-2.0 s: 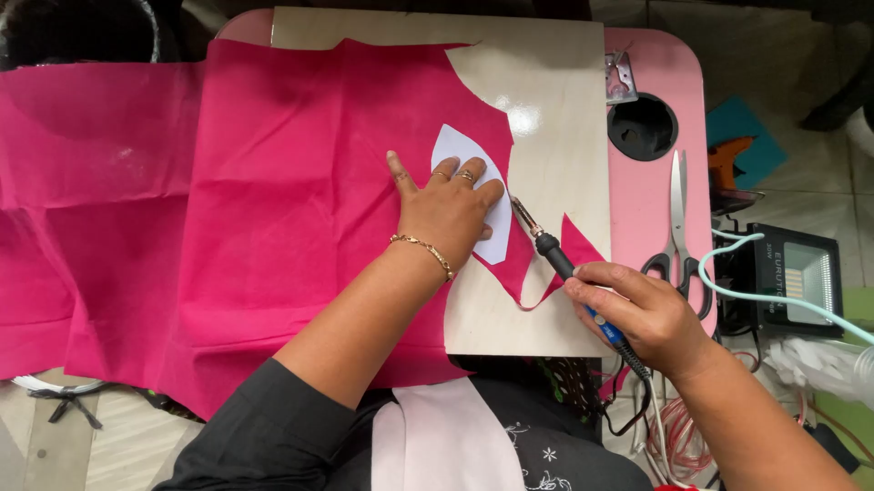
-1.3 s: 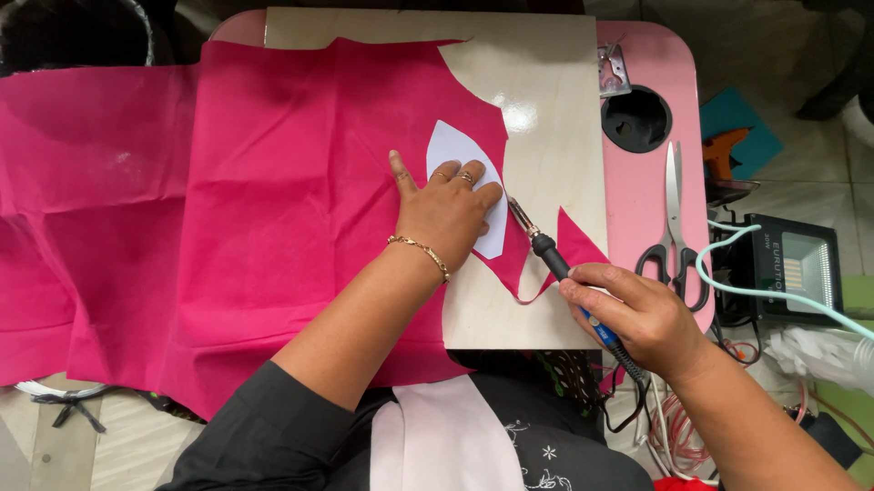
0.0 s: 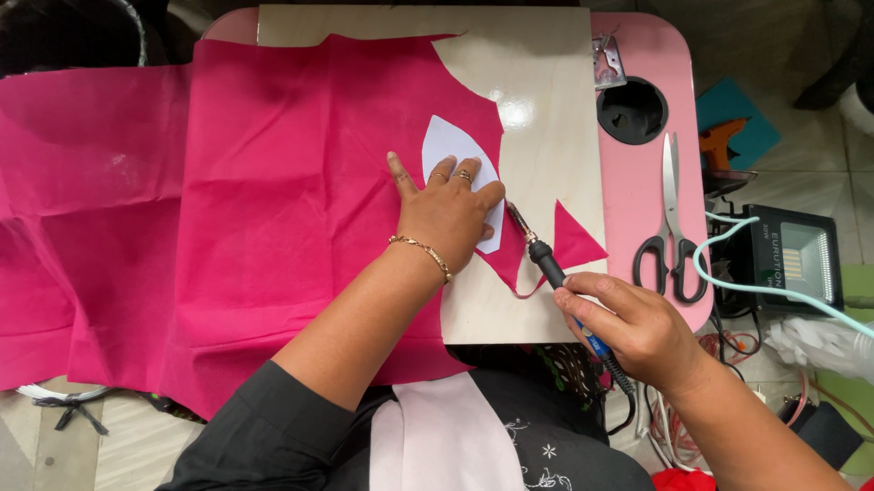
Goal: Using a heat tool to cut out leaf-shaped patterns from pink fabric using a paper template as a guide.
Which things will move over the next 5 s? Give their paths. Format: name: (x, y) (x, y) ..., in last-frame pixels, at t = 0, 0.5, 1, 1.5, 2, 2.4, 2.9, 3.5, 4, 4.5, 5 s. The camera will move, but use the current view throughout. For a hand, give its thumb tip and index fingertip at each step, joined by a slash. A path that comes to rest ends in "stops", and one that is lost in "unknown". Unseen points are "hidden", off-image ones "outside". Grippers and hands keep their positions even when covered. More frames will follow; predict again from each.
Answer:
blue and black soldering iron: (561, 285) (558, 289) (555, 295) (552, 302) (550, 303) (537, 306) (543, 303) (534, 284) stops
left hand: (485, 228)/(498, 193) (485, 227)/(497, 193) (490, 228)/(498, 193) (489, 228)/(496, 196) (487, 229)/(495, 197) (488, 229)/(493, 199) (490, 228)/(492, 199) (489, 205)/(488, 178) stops
right hand: (570, 300)/(567, 300) (566, 307)/(561, 305) (562, 312)/(557, 308) (558, 320)/(553, 318) (551, 318)/(554, 319) (536, 316)/(539, 322) (538, 310)/(542, 317) (534, 290)/(536, 297) (533, 282)/(534, 290) (531, 280)/(531, 288) (530, 291)/(530, 296)

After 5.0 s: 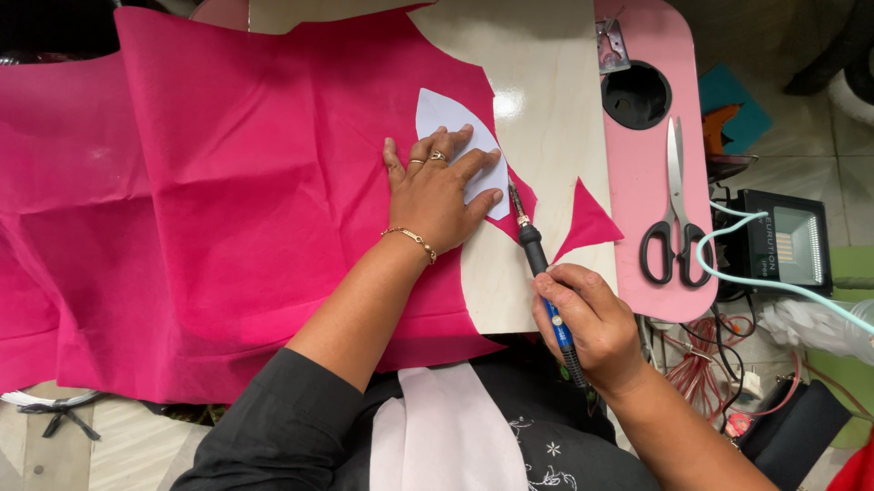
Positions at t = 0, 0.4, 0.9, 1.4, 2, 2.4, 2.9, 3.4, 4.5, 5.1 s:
blue and black soldering iron: (542, 271) (541, 280) (542, 291) (544, 304) (542, 288) (542, 274) (545, 261) (543, 277) (545, 297) (545, 310)
right hand: (541, 280)/(542, 285) (541, 290)/(542, 295) (543, 303)/(546, 307) (541, 318)/(546, 313) (543, 296)/(544, 303) (539, 281)/(543, 285) (540, 267)/(542, 271) (539, 290)/(545, 286) (542, 313)/(548, 307) (542, 325)/(549, 319)

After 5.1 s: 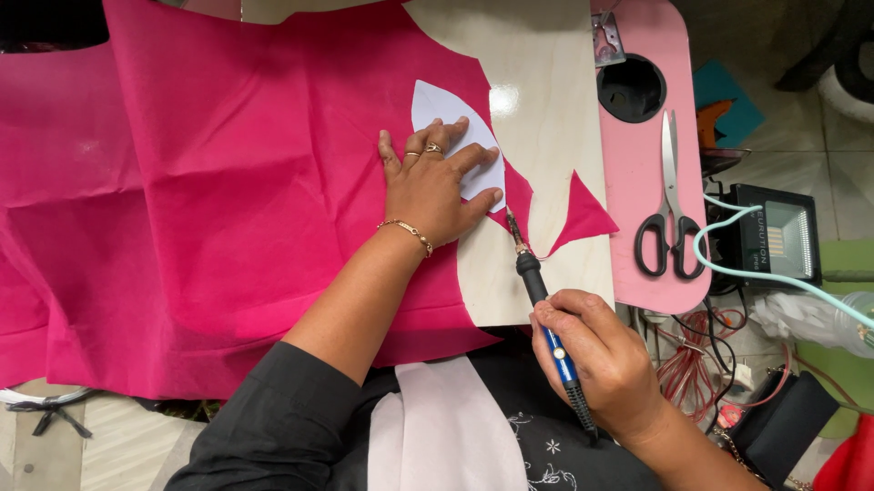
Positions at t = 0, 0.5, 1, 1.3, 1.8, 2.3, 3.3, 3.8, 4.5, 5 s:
blue and black soldering iron: (541, 300) (543, 310) (563, 250) (561, 230) (576, 198) (567, 196) (568, 218) (562, 228) (566, 244) (565, 272)
right hand: (538, 315)/(544, 309) (540, 326)/(547, 320) (563, 261)/(566, 271) (562, 240)/(566, 250) (577, 211)/(583, 209) (570, 211)/(573, 204) (568, 231)/(569, 236) (565, 244)/(572, 240) (566, 262)/(572, 255) (565, 289)/(576, 285)

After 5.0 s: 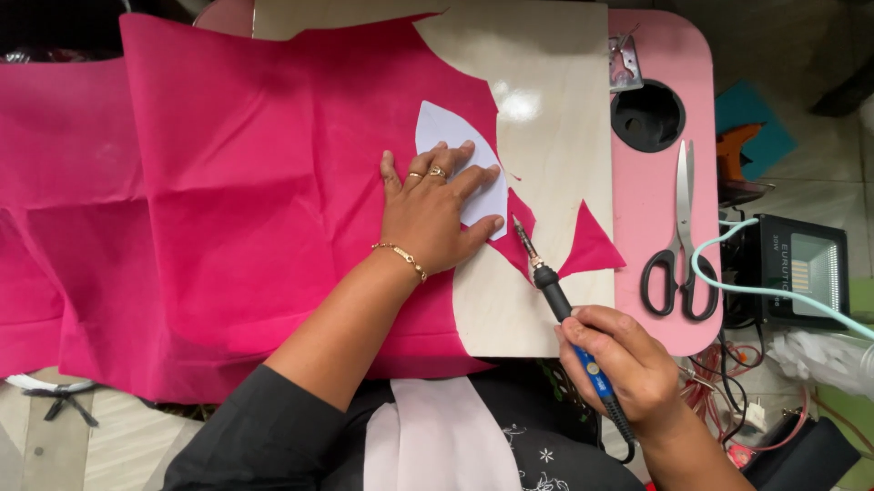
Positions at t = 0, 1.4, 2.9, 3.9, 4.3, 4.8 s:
blue and black soldering iron: (563, 311) (635, 237) (608, 221) (594, 216) stops
right hand: (562, 328)/(573, 327) (658, 240)/(659, 237) (630, 218)/(620, 217) (614, 211)/(597, 205) (616, 208)/(601, 202) (621, 205)/(608, 200)

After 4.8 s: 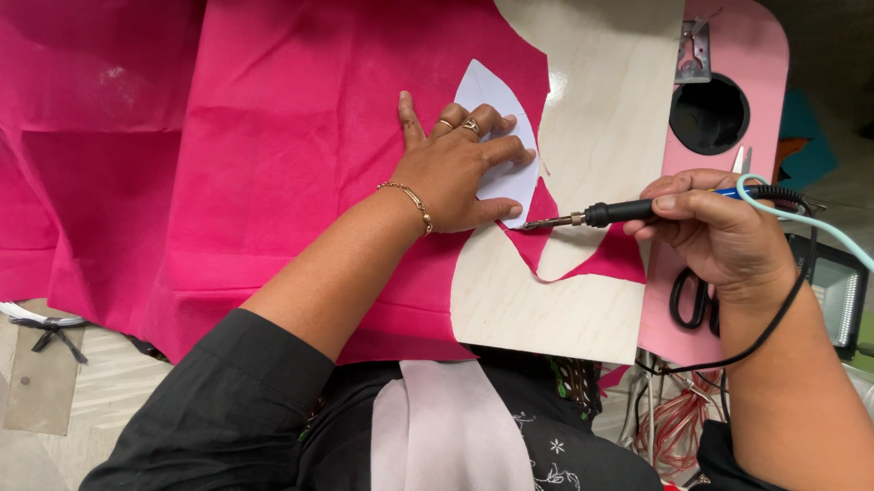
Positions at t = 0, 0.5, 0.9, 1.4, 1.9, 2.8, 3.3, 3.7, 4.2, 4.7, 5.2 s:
blue and black soldering iron: (640, 210) (644, 209) (650, 210) (658, 210) (666, 210) (710, 259) (737, 311) (688, 281) (672, 152) (674, 133) (618, 88)
large pink fabric sheet: (265, 146) (265, 146) (265, 146) (265, 146) (265, 146) (265, 146) (265, 146) (265, 146) (257, 160) (256, 169) (229, 165)
white leaf-shaped paper template: (497, 132) (497, 132) (496, 133) (497, 132) (497, 133) (496, 137) (497, 135) (498, 136) (495, 131) (491, 152) (489, 165)
small pointed pink fabric scrap: hidden hidden hidden hidden (591, 247) (587, 240) (604, 223) stops
left hand: (518, 213)/(527, 161) (517, 213)/(528, 159) (517, 212)/(528, 160) (516, 212)/(527, 160) (517, 212)/(528, 160) (515, 213)/(526, 161) (514, 210)/(519, 155) (518, 208)/(517, 157) (559, 194)/(525, 149) (554, 225)/(522, 173) (582, 259)/(520, 174)
right hand: (665, 205)/(652, 198) (669, 204)/(658, 200) (674, 205)/(667, 209) (682, 205)/(670, 208) (690, 207)/(684, 216) (730, 267)/(729, 255) (745, 327)/(753, 336) (681, 285)/(701, 293) (662, 151)/(687, 156) (666, 139)/(694, 139) (646, 83)/(647, 73)

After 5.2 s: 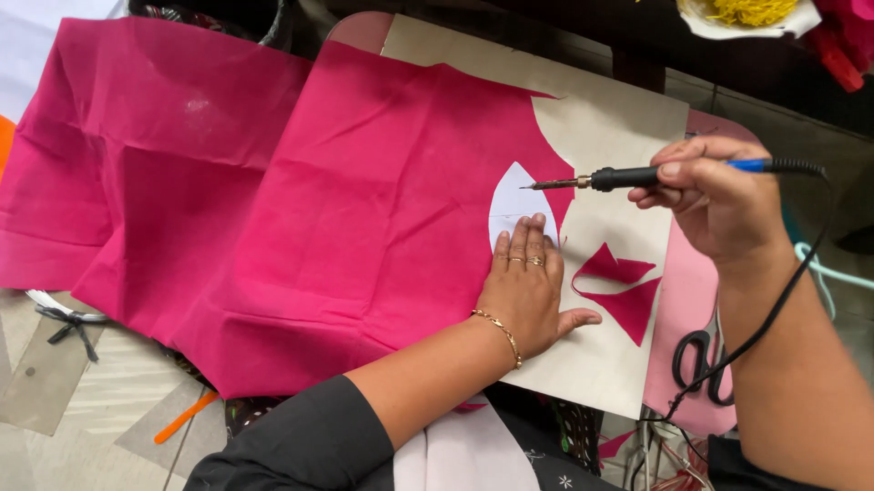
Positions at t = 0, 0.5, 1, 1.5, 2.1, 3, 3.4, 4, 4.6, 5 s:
blue and black soldering iron: (643, 177) (576, 146) (555, 150) (552, 151) (550, 151) (545, 149) (546, 146) (546, 143) (547, 136) (548, 135)
left hand: (599, 317)/(549, 236) (604, 333)/(563, 233) (604, 334)/(562, 234) (603, 335)/(562, 233) (604, 334)/(562, 234) (605, 334)/(561, 235) (608, 333)/(553, 229) (557, 245)/(548, 230) (556, 236)/(549, 242) (555, 235)/(548, 246)
right hand: (665, 176)/(667, 170) (593, 128)/(593, 133) (566, 135)/(566, 137) (563, 138)/(561, 138) (558, 139)/(558, 139) (554, 135)/(552, 137) (552, 131)/(552, 133) (549, 127)/(549, 132) (554, 121)/(552, 126) (554, 117)/(549, 122)

